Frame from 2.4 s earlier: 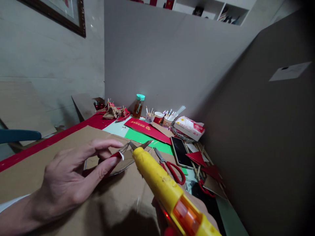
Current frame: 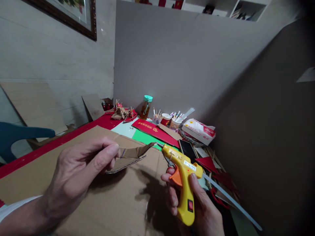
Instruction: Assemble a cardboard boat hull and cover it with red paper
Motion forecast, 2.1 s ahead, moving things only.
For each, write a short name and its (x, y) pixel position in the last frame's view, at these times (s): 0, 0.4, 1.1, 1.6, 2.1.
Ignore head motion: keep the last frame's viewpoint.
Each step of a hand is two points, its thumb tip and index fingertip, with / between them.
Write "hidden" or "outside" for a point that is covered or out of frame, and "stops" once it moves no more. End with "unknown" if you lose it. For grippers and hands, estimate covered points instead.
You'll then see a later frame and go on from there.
cardboard boat hull: (126, 159) (123, 157) (129, 156) (136, 175) (130, 173)
left hand: (114, 146)/(114, 159) (115, 146)/(115, 155) (124, 148)/(123, 159) (136, 164)/(137, 176) (132, 143)/(123, 155)
right hand: (195, 170)/(170, 171) (191, 171)/(169, 172) (169, 176)/(167, 169) (165, 177)/(163, 168) (178, 170)/(169, 168)

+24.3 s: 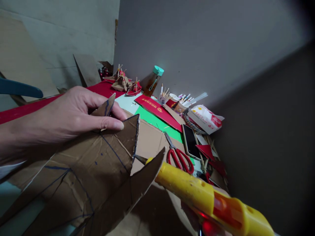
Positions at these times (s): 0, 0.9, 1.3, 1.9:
yellow hot glue gun: (202, 196) (200, 199) (203, 199) (208, 198)
right hand: (191, 205)/(180, 180) (194, 224)/(186, 221) unknown

